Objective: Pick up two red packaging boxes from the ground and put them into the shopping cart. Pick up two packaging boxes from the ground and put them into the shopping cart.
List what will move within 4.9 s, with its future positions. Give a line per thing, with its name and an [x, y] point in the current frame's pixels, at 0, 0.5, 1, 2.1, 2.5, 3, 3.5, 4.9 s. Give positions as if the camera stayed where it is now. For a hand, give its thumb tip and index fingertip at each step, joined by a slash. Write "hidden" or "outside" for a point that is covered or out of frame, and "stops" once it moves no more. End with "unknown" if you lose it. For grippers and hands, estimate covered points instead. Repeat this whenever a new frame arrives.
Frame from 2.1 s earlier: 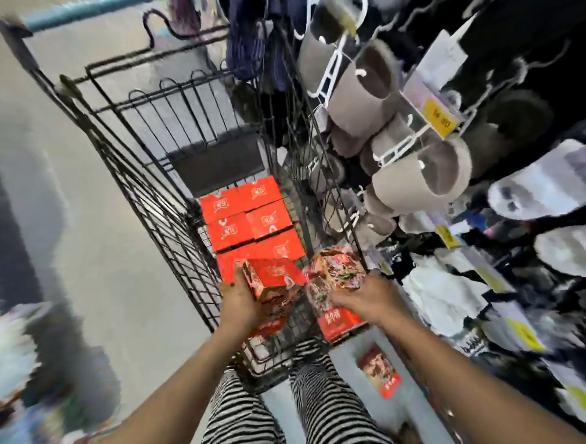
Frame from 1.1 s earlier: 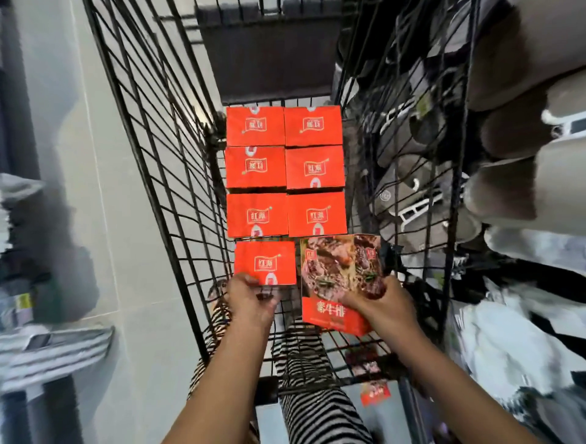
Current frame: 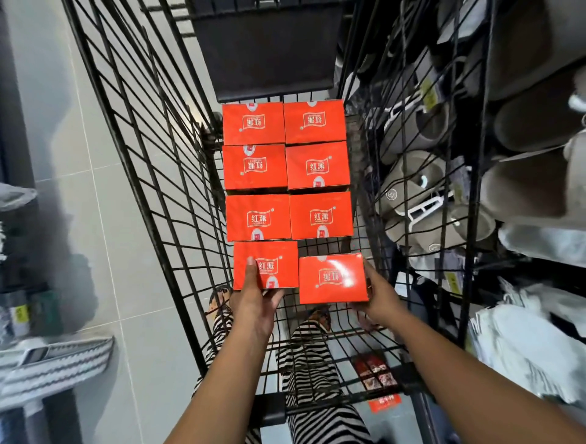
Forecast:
red packaging box: [266, 265] [263, 264] [262, 263] [257, 274] stops
red packaging box: [333, 278] [329, 259] stops
left hand: [256, 257]/[262, 269] [253, 259]/[259, 267] [268, 242]/[282, 259] outside/[473, 399] outside outside outside outside
right hand: [348, 304]/[355, 262] [345, 280]/[347, 253] [328, 284]/[340, 271] outside outside outside outside outside

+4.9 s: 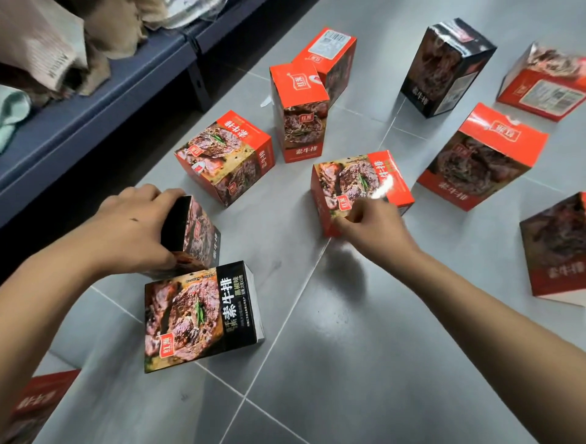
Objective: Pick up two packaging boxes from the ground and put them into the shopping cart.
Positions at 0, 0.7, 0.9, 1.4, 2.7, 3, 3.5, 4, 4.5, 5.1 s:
red packaging box: [360, 189] [321, 228] [310, 233] [295, 191] hidden hidden hidden hidden hidden hidden
left hand: [180, 266]/[187, 193] [189, 258]/[189, 191] [195, 256]/[195, 189] [194, 247]/[198, 185] unknown
right hand: [337, 215]/[351, 224] [308, 272]/[331, 239] [304, 275]/[321, 233] [298, 232]/[296, 157] unknown

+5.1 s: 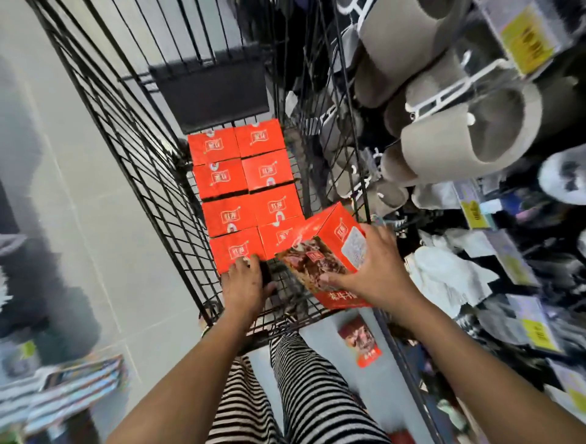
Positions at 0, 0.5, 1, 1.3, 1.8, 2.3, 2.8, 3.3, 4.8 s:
black packaging box: [261, 275] [253, 282] [240, 293] [256, 282] [254, 282] [260, 289] [296, 398] hidden hidden
red packaging box: [328, 258] [297, 272] [324, 277] [314, 276] [291, 269] [303, 284] [337, 388] hidden hidden
black packaging box: [347, 419] [347, 419] [347, 419] [347, 419] [347, 419] [347, 419] [347, 419] [347, 419] [359, 438]
left hand: [275, 284]/[254, 257] [290, 308]/[268, 243] [314, 297]/[300, 239] [271, 294]/[237, 260] [252, 269]/[238, 268] [261, 270]/[256, 268] outside outside [341, 430]/outside
right hand: [319, 276]/[352, 223] [311, 298]/[322, 225] [335, 298]/[325, 249] [330, 296]/[318, 259] [303, 277]/[286, 258] [278, 302]/[302, 275] outside outside [325, 443]/outside

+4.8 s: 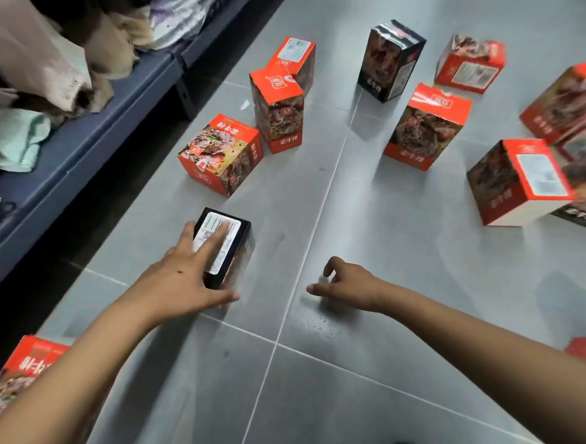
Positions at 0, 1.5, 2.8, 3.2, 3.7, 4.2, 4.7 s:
black packaging box: [223, 249] [385, 306] [523, 235] hidden hidden hidden hidden
red packaging box: [577, 349] [577, 349] outside outside hidden hidden hidden
left hand: [239, 294]/[222, 219] [398, 266]/[322, 237] [577, 236]/[497, 194] unknown
right hand: [305, 286]/[324, 276] [455, 324]/[469, 307] outside outside unknown

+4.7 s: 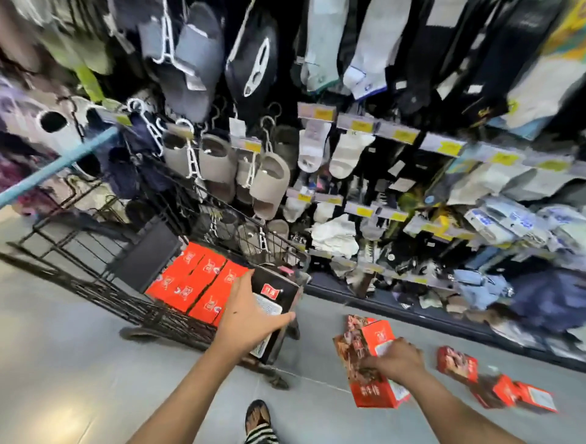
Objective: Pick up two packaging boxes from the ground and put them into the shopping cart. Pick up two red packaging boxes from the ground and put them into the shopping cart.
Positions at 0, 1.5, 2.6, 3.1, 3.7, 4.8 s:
black packaging box: [271, 309] [144, 235] [151, 256] [152, 256] [160, 245] hidden
red packaging box: [371, 361] [217, 222] [163, 218] [166, 219] [184, 220] hidden
left hand: [295, 316]/[268, 277] [161, 257]/[129, 246] [148, 254]/[154, 271] [147, 258]/[157, 274] [225, 236]/[212, 230] [475, 383]/[468, 361]
right hand: [355, 356]/[382, 354] [225, 244]/[239, 224] [177, 230]/[181, 230] [176, 230]/[187, 230] [259, 259]/[275, 268] outside

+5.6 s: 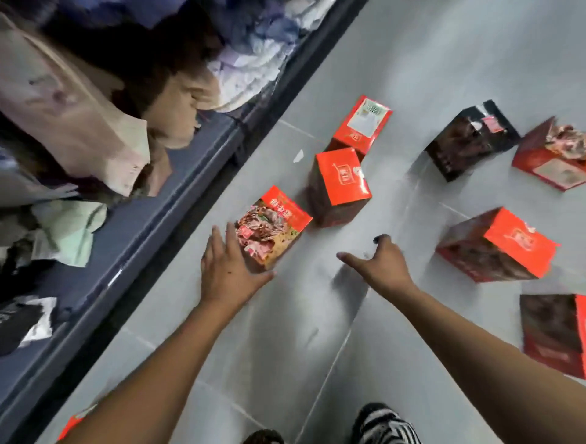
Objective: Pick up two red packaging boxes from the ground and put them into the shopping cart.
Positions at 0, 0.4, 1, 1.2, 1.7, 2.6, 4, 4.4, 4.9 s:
red packaging box: [271, 226] [269, 227] [273, 220] [273, 219] [260, 195] [130, 134] hidden hidden hidden
red packaging box: [338, 187] [340, 186] [341, 197] [341, 203] [342, 200] [415, 290] hidden hidden hidden
left hand: [277, 273]/[228, 222] [277, 262]/[225, 215] [296, 240]/[247, 189] [307, 247]/[240, 234] [288, 217]/[247, 210] [223, 194]/[31, 90] unknown
right hand: [336, 252]/[374, 242] [316, 219]/[358, 201] [323, 227]/[358, 208] [321, 232]/[357, 214] [316, 230]/[352, 219] [393, 302]/[425, 294] unknown

